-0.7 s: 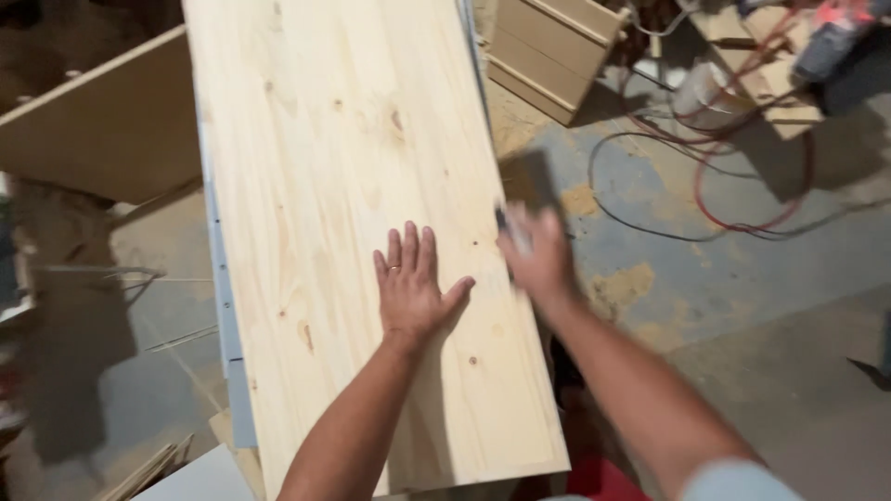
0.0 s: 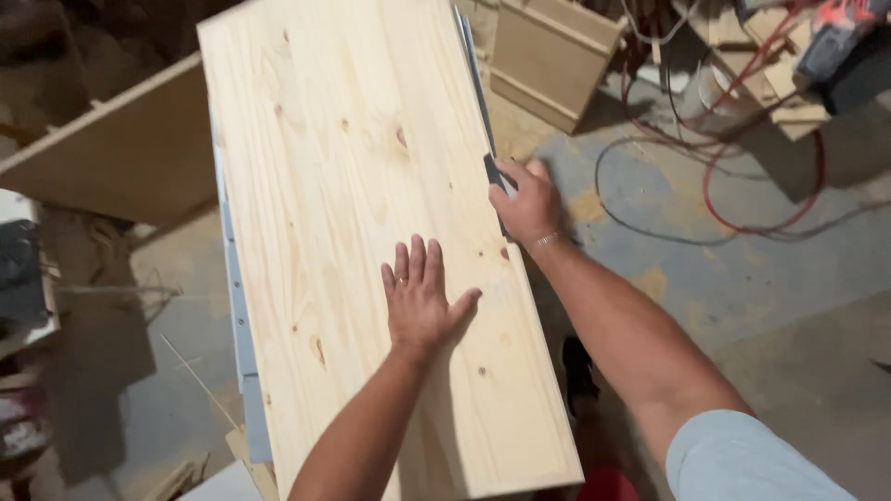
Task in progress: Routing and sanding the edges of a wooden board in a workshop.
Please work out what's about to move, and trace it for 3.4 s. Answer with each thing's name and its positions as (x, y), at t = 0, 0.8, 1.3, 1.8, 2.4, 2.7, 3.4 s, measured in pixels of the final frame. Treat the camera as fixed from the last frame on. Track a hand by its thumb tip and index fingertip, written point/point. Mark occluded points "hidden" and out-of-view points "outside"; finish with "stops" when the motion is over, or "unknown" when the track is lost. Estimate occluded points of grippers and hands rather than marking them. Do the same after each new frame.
dark hand sanding block: (498, 185) (511, 246) (499, 182) (511, 229) (510, 225) (561, 376) (563, 417)
right hand: (490, 199)/(499, 174) (505, 250)/(516, 227) (494, 201)/(501, 179) (504, 242)/(512, 214) (504, 241)/(513, 217) (548, 386)/(556, 360) (555, 421)/(567, 404)

